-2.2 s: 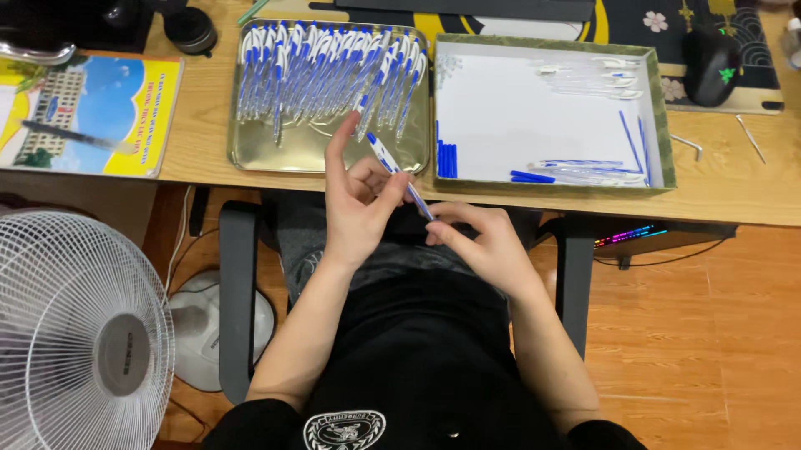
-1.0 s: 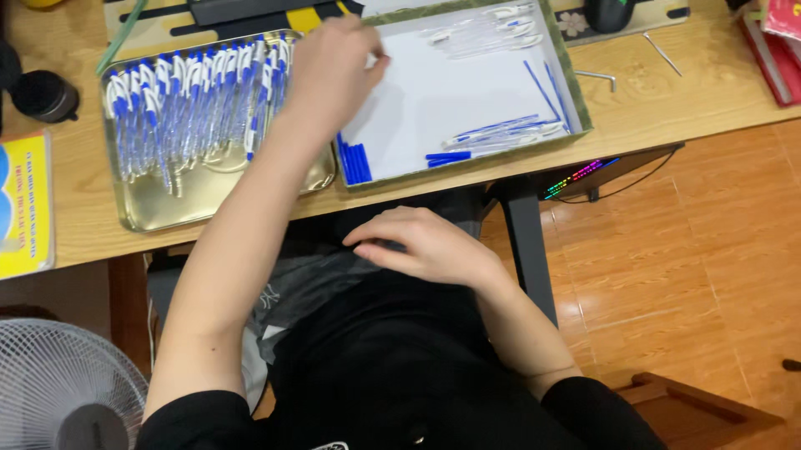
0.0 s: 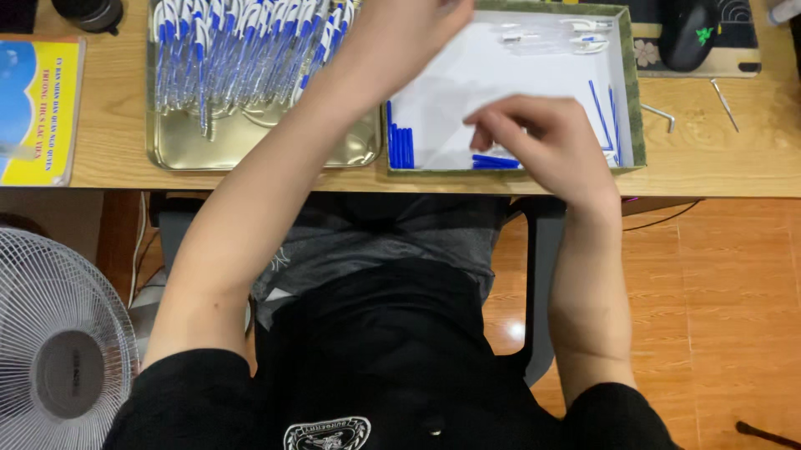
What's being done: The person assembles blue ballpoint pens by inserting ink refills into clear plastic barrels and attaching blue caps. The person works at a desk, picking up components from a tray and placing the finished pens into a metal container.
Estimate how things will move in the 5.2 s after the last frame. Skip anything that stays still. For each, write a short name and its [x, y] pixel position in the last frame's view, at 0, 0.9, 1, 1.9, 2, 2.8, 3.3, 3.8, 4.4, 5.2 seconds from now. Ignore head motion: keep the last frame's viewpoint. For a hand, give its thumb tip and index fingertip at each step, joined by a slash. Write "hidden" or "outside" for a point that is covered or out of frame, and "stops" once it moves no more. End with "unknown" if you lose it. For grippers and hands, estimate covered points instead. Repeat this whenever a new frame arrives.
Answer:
clear pen barrel with white clip: hidden [282, 103] [287, 102] [341, 154] [341, 155] [346, 159] [373, 165] [392, 178] [415, 191] [426, 218]
thin blue ink refill: [601, 115] [601, 115] [601, 115] [601, 115] [601, 115] [601, 115] [581, 99] [562, 70] [482, 69] [458, 89]
left hand: [462, 4]/[446, 10] [283, 109]/[281, 80] [289, 111]/[289, 81] [344, 163]/[357, 136] [344, 163]/[356, 138] [353, 164]/[340, 114] [386, 175]/[368, 143] [399, 181]/[402, 128] [423, 200]/[433, 136] [433, 226]/[442, 156]
right hand: [484, 115]/[468, 129] [404, 59]/[405, 54] [412, 60]/[411, 72] [396, 131]/[397, 130] [402, 130]/[398, 129] [605, 7]/[590, 20] [595, 98]/[599, 101] [572, 47]/[577, 44] [509, 24]/outside [470, 42]/[495, 16]

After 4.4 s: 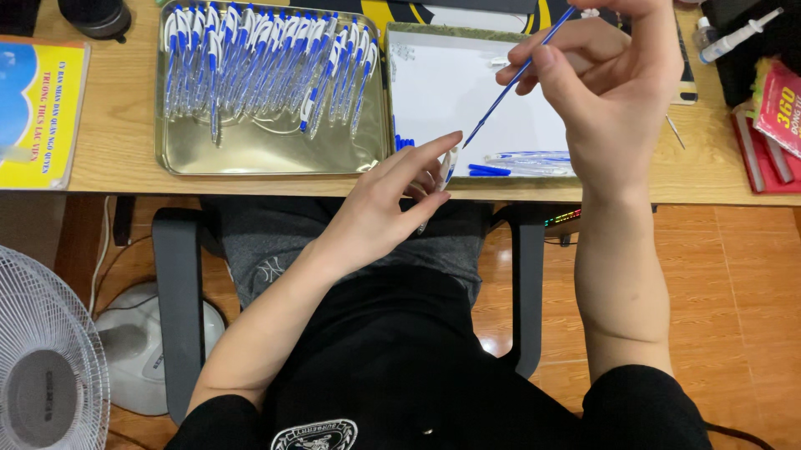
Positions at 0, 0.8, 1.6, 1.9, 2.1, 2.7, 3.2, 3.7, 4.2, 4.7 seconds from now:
clear pen barrel with white clip: [438, 188] [447, 214] [396, 203] [370, 197] [374, 201] [401, 211] [402, 207] [402, 207] [405, 203] [398, 195]
thin blue ink refill: [517, 76] [483, 96] hidden hidden hidden hidden hidden hidden hidden hidden
blue pen cap: hidden hidden hidden [416, 145] [421, 143] [432, 126] [425, 133] [421, 133] [420, 142] [405, 146]
left hand: [444, 197]/[457, 138] [453, 221]/[461, 157] [406, 209]/[405, 144] [381, 195]/[372, 131] [387, 198]/[382, 139] [411, 213]/[418, 157] [411, 210]/[415, 154] [411, 210]/[414, 156] [413, 208]/[416, 154] [405, 196]/[407, 148]
right hand: [538, 41]/[578, 14] [493, 57]/[516, 36] [432, 112]/[426, 120] [423, 161]/[409, 141] [430, 159]/[417, 137] [432, 117]/[443, 98] [418, 128]/[437, 109] [410, 129]/[434, 104] [413, 141]/[436, 123] [433, 124]/[404, 145]

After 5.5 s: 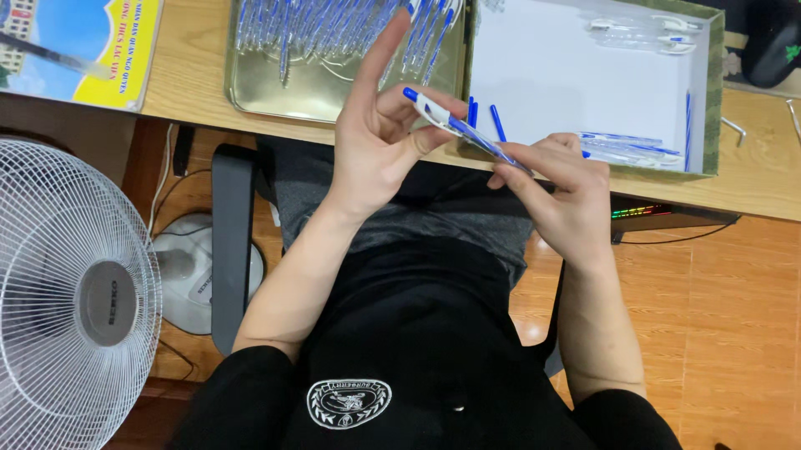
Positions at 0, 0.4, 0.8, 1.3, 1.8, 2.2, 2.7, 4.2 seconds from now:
clear pen barrel with white clip: [466, 131] [476, 132] [466, 150] [450, 159] outside hidden hidden hidden
blue pen cap: [411, 94] [417, 102] [424, 109] [409, 122] outside hidden hidden hidden
left hand: [454, 133]/[400, 20] [464, 141]/[437, 52] [461, 155]/[440, 77] [465, 174]/[422, 57] outside outside [575, 37]/[593, 37] [396, 112]/[400, 92]
right hand: [497, 165]/[493, 152] [506, 168]/[503, 147] [492, 193]/[484, 168] [476, 199]/[468, 181] [503, 182]/[488, 181] [497, 186]/[487, 183] [522, 221]/[512, 209] outside

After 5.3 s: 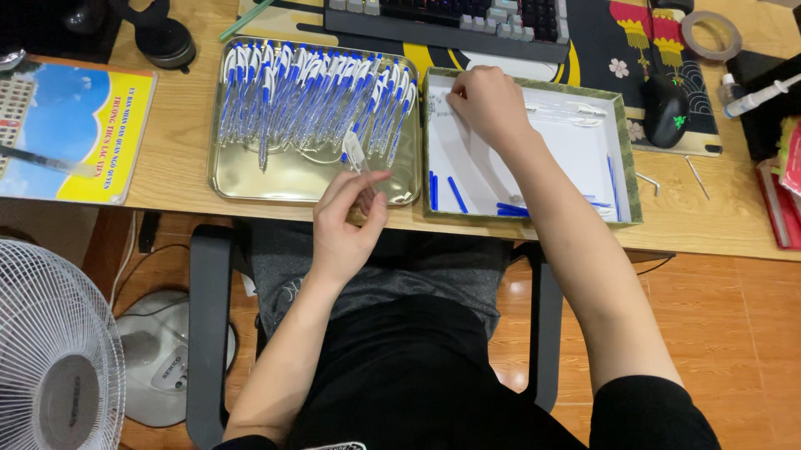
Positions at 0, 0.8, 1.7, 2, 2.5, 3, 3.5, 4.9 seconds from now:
clear pen barrel with white clip: [362, 170] [381, 169] [399, 171] [401, 172] [427, 194] [429, 194] [433, 195] [410, 206]
small metal spring: hidden hidden hidden [463, 111] [459, 166] hidden hidden hidden
thin blue ink refill: [613, 188] [613, 188] [613, 188] [613, 188] [613, 188] hidden hidden [569, 136]
left hand: [381, 194]/[388, 175] [397, 206]/[405, 187] [407, 212]/[417, 196] [408, 212]/[418, 196] [417, 223]/[426, 200] [418, 223]/[427, 200] [428, 220]/[443, 197] [421, 236]/[392, 163]
right hand: [456, 96]/[460, 103] [482, 108]/[483, 100] [485, 101]/[483, 105] [482, 101]/[473, 101] [466, 161]/[474, 150] [567, 111]/[555, 94] [604, 162]/[613, 156] [564, 158]/[575, 147]

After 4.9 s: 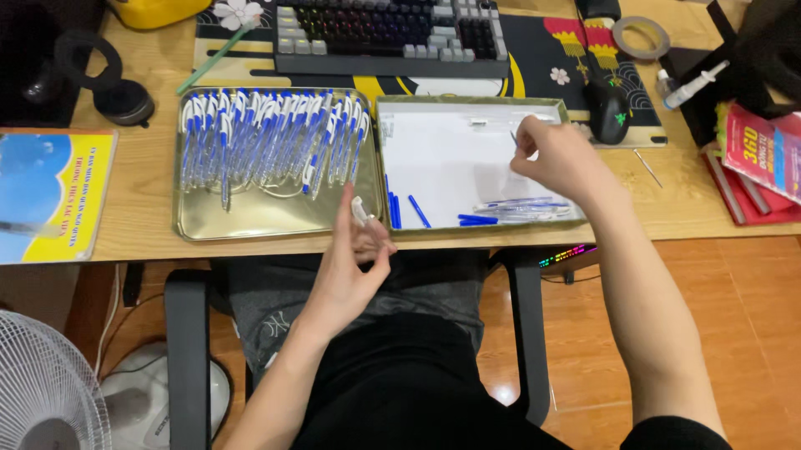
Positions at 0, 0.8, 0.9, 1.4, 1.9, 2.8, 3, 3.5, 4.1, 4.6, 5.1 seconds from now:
clear pen barrel with white clip: [369, 225] [383, 246] [384, 249] [379, 243] [374, 237] [361, 235] [362, 235] [367, 241] [366, 245] stops
thin blue ink refill: [516, 141] [426, 226] [427, 228] [437, 234] [416, 199] [406, 193] [406, 197] [400, 209] hidden hidden hidden
blue pen cap: [419, 211] [419, 211] [419, 211] [419, 211] [419, 211] [458, 153] [454, 161] [429, 181] [395, 203] [395, 209] [402, 219]
left hand: [383, 253]/[346, 187] [397, 249]/[407, 221] [400, 249]/[410, 224] [404, 253]/[424, 236] [384, 238]/[391, 216] [373, 235]/[380, 213] [375, 237]/[382, 214] [380, 240]/[387, 219] [385, 246]/[373, 207] [384, 245]/[371, 212] [383, 240]/[380, 223]
right hand: [515, 162]/[524, 150] [451, 226]/[440, 226] [451, 227]/[440, 227] [452, 234]/[447, 234] [459, 153]/[437, 141] [450, 157]/[452, 150] [444, 163]/[447, 159] [421, 190]/[430, 174] [398, 204]/[413, 184] [401, 214]/[418, 199] [407, 222]/[415, 208]

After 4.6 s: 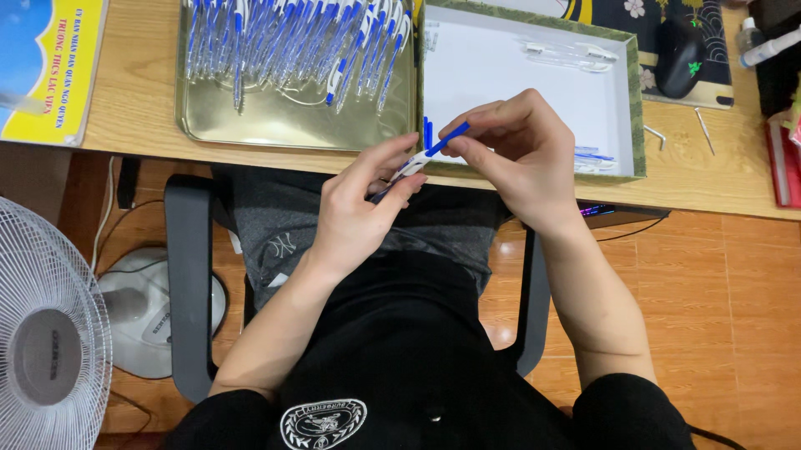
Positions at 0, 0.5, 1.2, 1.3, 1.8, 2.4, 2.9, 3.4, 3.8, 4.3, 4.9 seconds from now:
clear pen barrel with white clip: [397, 179] [399, 179] [401, 179] [410, 173] [394, 177] [400, 173] [408, 187] [401, 174] [340, 23] hidden hidden
blue pen cap: [447, 139] [455, 151] [412, 143] [406, 142] [381, 137] [367, 136] [376, 135] [385, 135] outside hidden hidden
bunch of clear barrels and refills: [567, 156] [567, 156] [567, 156] [567, 156] [567, 156] [567, 156] [567, 156] [567, 156] [567, 156] [567, 156] [584, 142]
left hand: [421, 180]/[414, 140] [422, 174]/[423, 154] [416, 175]/[420, 153] [422, 176]/[426, 149] [396, 163]/[387, 128] [408, 171]/[351, 94] [408, 187]/[377, 116] [412, 179]/[357, 98] [353, 7]/outside [459, 51]/[443, 50] [542, 146]/[552, 134]
right hand: [452, 146]/[477, 130] [458, 156]/[473, 139] [441, 182]/[424, 167] [445, 195]/[433, 158] [405, 219]/[398, 198] [424, 207]/[417, 197] [433, 211]/[422, 204] [417, 217]/[408, 211] [430, 209]/[411, 193] [431, 241]/[412, 234] [439, 252]/[418, 243]

